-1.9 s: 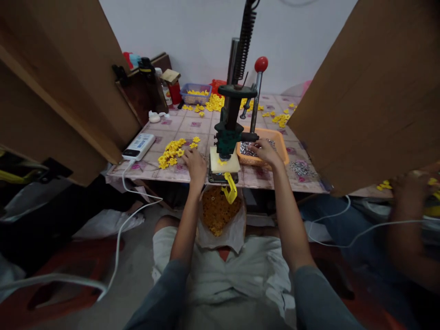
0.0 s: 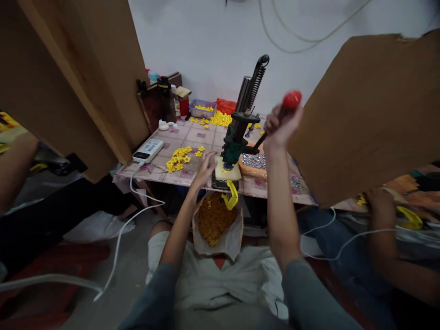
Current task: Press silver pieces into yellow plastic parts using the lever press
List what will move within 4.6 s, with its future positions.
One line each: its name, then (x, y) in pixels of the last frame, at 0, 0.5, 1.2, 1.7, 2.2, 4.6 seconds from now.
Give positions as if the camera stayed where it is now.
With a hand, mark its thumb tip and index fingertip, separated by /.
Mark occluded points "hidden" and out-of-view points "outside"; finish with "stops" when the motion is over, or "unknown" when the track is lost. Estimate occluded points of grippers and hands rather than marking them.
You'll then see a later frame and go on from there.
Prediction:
press lever with red knob: (278, 119) (260, 116) stops
yellow plastic part: (199, 154) (204, 157) (212, 161) (215, 162) (227, 175) hidden
left hand: (217, 160)/(217, 154) (205, 163)/(208, 156) (212, 158)/(213, 158) (220, 164)/(220, 158) (226, 171)/(223, 159) (209, 156)/(211, 155)
right hand: (294, 109)/(260, 110) (251, 153)/(251, 157) (250, 166)/(250, 168) (249, 164)/(252, 165) (232, 170)/(231, 173) (243, 161)/(246, 165)

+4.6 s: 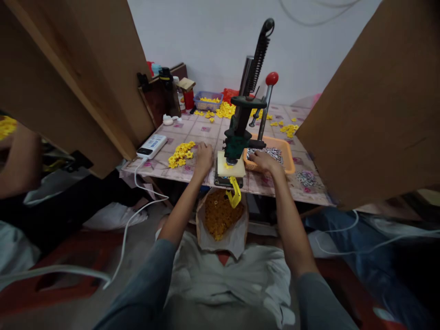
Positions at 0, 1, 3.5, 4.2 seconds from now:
yellow plastic part: hidden hidden (210, 152) (229, 170)
left hand: (212, 151)/(215, 150) (227, 163)/(226, 155) (211, 152)/(214, 148) (226, 165)/(226, 160)
right hand: (250, 156)/(253, 160) (236, 167)/(234, 168) (257, 156)/(257, 162) (234, 171)/(233, 173)

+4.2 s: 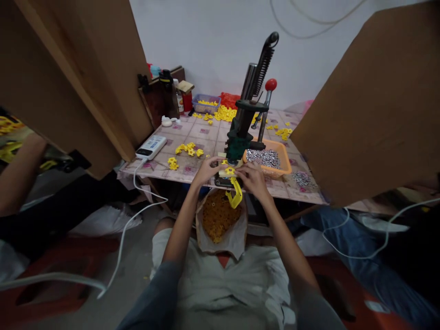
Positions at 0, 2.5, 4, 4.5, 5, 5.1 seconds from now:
yellow plastic part: hidden (217, 158) (229, 174) (228, 170) (230, 166) (230, 167)
left hand: (227, 165)/(226, 161) (223, 159)/(222, 154) (230, 170)/(228, 162) (230, 175)/(229, 168) (230, 171)/(229, 164) (230, 170)/(229, 164)
right hand: (236, 171)/(234, 173) (254, 160)/(254, 165) (235, 172)/(234, 175) (234, 172)/(230, 172) (285, 103)/(271, 99) (279, 90)/(264, 96)

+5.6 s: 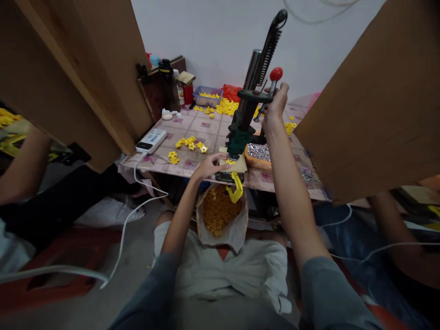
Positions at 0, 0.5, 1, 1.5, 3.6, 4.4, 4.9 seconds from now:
press lever with red knob: (270, 95) (281, 92) (273, 96) stops
yellow plastic part: (203, 149) (203, 149) (208, 148) (208, 149) (231, 162) hidden hidden
yellow plastic part: hidden hidden hidden hidden (199, 145) (207, 146) (213, 147)
left hand: (231, 167)/(229, 159) (233, 164)/(230, 155) (209, 154)/(210, 146) (213, 153)/(215, 150) (231, 160)/(228, 149) (210, 154)/(211, 147) (215, 149)/(214, 145)
right hand: (266, 69)/(255, 91) (306, 76)/(272, 82) (272, 121)/(261, 129) (254, 157)/(254, 159) (288, 62)/(265, 74) unknown

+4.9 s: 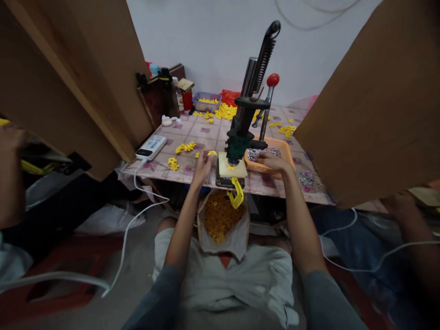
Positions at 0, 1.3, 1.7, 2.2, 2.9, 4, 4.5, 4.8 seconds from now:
press lever with red knob: (267, 105) (267, 105) (268, 100) (270, 102) (270, 102) (268, 103) (288, 104) (268, 105)
yellow plastic part: (212, 153) (224, 168) (229, 166) hidden hidden hidden hidden hidden
yellow plastic part: (197, 155) (197, 155) (197, 155) (208, 155) (222, 156) (227, 167) hidden hidden
left hand: (213, 154)/(213, 151) (230, 173)/(228, 165) (229, 166)/(227, 159) (205, 163)/(208, 153) (223, 159)/(218, 156) (229, 169)/(226, 162) (199, 148)/(198, 143) (203, 151)/(204, 150)

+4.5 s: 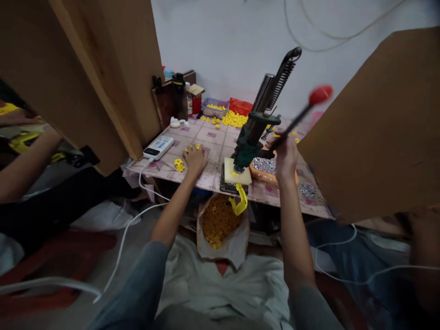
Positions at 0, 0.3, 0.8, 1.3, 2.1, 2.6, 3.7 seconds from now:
press lever with red knob: (298, 118) (278, 116) stops
yellow plastic part: hidden hidden (228, 165) (232, 167) (235, 175) (234, 171) hidden
cluster of yellow plastic parts: (193, 148) (195, 151) (200, 156) stops
left hand: (206, 151)/(204, 146) (209, 155)/(210, 153) (228, 159)/(229, 160) (230, 165)/(231, 161) (236, 179)/(233, 174) (236, 176)/(233, 169) (214, 164)/(214, 162)
right hand: (295, 139)/(272, 139) (257, 162)/(257, 168) (256, 167)/(263, 171) (247, 170)/(245, 171) (239, 179)/(236, 177) (293, 81)/(279, 93) (261, 168)/(262, 170)

